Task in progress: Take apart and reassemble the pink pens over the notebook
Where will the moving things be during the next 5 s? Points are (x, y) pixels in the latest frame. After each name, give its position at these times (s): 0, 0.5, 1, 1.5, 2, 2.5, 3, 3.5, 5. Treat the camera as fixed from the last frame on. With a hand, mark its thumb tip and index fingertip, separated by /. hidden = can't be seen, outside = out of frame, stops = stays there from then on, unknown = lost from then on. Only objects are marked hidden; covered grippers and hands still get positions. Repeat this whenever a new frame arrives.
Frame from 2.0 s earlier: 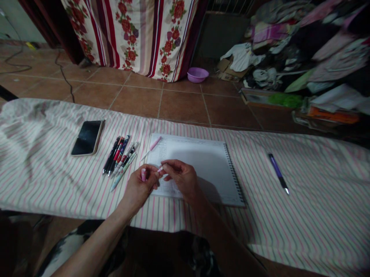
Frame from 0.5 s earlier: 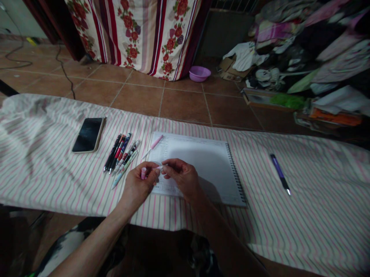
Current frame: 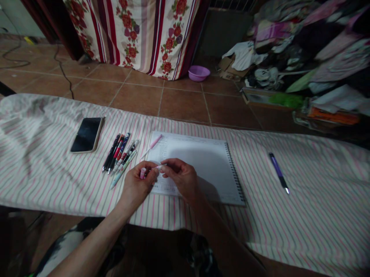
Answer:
pink pen barrel: (143, 172) (142, 173) (142, 171) (143, 172) (142, 171) (140, 171) (141, 171) (142, 171) (111, 172)
small whitish pen connector: (159, 167) (159, 167) (158, 169) (157, 169) (160, 166) (159, 166) (159, 167) (161, 167) (131, 163)
left hand: (159, 168)/(158, 170) (161, 168)/(158, 170) (164, 170)/(159, 168) (163, 171)/(158, 168) (162, 169)/(158, 169) (161, 168)/(156, 167) (163, 169)/(158, 168) (162, 169)/(159, 169) (133, 162)/(128, 163)
right hand: (161, 167)/(162, 164) (160, 168)/(160, 165) (158, 169)/(153, 165) (160, 170)/(152, 165) (162, 167)/(163, 162) (166, 166)/(160, 164) (165, 167)/(158, 166) (166, 167)/(159, 158) (155, 153)/(155, 155)

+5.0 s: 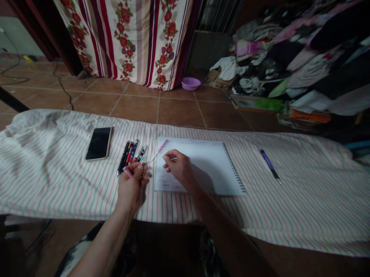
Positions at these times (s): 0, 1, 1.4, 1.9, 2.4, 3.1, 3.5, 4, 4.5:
pink pen barrel: (128, 173) (136, 170) (138, 171) (137, 171) (155, 172) (162, 172) stops
pink pen section with ink refill: (161, 148) (166, 149) (161, 148) (176, 146) (195, 147) (204, 149) stops
small whitish pen connector: (145, 165) (151, 165) (152, 164) (152, 166) (171, 168) (177, 167) (177, 167) (179, 167) (180, 166)
left hand: (147, 163)/(141, 165) (154, 165)/(150, 165) (156, 165)/(151, 164) (155, 165)/(150, 164) (174, 168)/(168, 167) (181, 169)/(175, 168) (182, 169)/(175, 168) (184, 168)/(177, 167) (183, 167)/(178, 167)
right hand: (163, 156)/(163, 158) (163, 151)/(164, 157) (159, 152)/(161, 157) (173, 146)/(173, 152) (190, 148)/(189, 159) (199, 149)/(197, 158) (199, 149)/(197, 158) (195, 152)/(194, 161) (193, 155)/(191, 159)

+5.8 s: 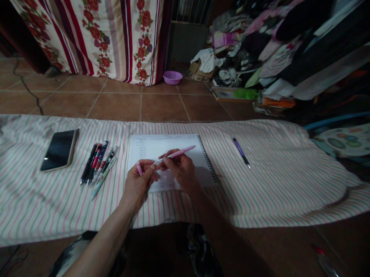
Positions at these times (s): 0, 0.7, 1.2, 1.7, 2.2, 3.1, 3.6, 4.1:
pink pen barrel: (139, 168) (141, 169) (142, 167) (143, 167) (144, 166) (151, 167) (154, 169) (155, 171)
pink pen section with ink refill: (180, 152) (181, 152) (182, 154) (183, 156) (184, 157) (191, 160) (189, 161) (183, 159)
left hand: (158, 165)/(154, 164) (160, 165)/(155, 164) (161, 165)/(157, 164) (160, 165)/(158, 165) (161, 165)/(157, 165) (152, 170)/(151, 159) (154, 171)/(152, 159) (156, 173)/(157, 161)
right hand: (162, 157)/(163, 158) (163, 158)/(164, 159) (162, 161)/(162, 161) (159, 164)/(162, 162) (159, 163)/(164, 163) (164, 160)/(168, 160) (163, 163)/(167, 163) (157, 171)/(161, 169)

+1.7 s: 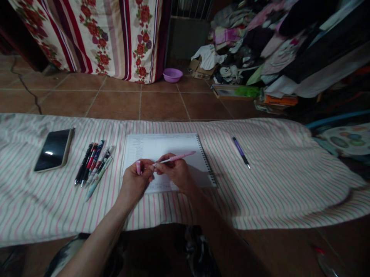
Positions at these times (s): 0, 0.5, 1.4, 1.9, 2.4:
pink pen barrel: (139, 167) (139, 167) (148, 168) (150, 169) (152, 171)
pink pen section with ink refill: (180, 156) (181, 157) (188, 160) (186, 161) (180, 160)
left hand: (156, 165)/(154, 165) (157, 166)/(153, 165) (149, 170)/(148, 159) (150, 171)/(149, 159) (153, 173)/(153, 161)

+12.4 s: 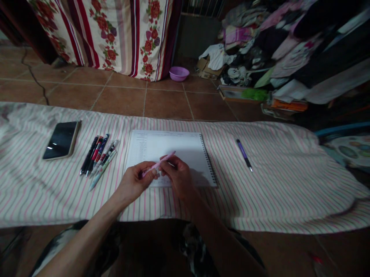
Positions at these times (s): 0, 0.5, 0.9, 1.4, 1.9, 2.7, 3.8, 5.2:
pink pen barrel: (150, 170) (150, 171) (150, 171) (149, 170) (148, 169) (147, 166) (138, 158) (140, 158)
pink pen section with ink refill: (167, 158) (168, 158) (167, 158) (170, 158) (172, 157) (172, 156) (168, 164) (170, 165)
left hand: (158, 170)/(160, 167) (158, 171)/(162, 170) (158, 170)/(161, 172) (159, 170)/(157, 169) (156, 170)/(154, 168) (156, 167)/(154, 163) (148, 160)/(144, 155) (151, 160)/(149, 158)
right hand: (160, 162)/(161, 160) (161, 162)/(160, 161) (163, 161)/(160, 158) (162, 161)/(164, 162) (165, 159)/(165, 158) (166, 157)/(168, 155) (159, 165)/(159, 163) (160, 163)/(161, 167)

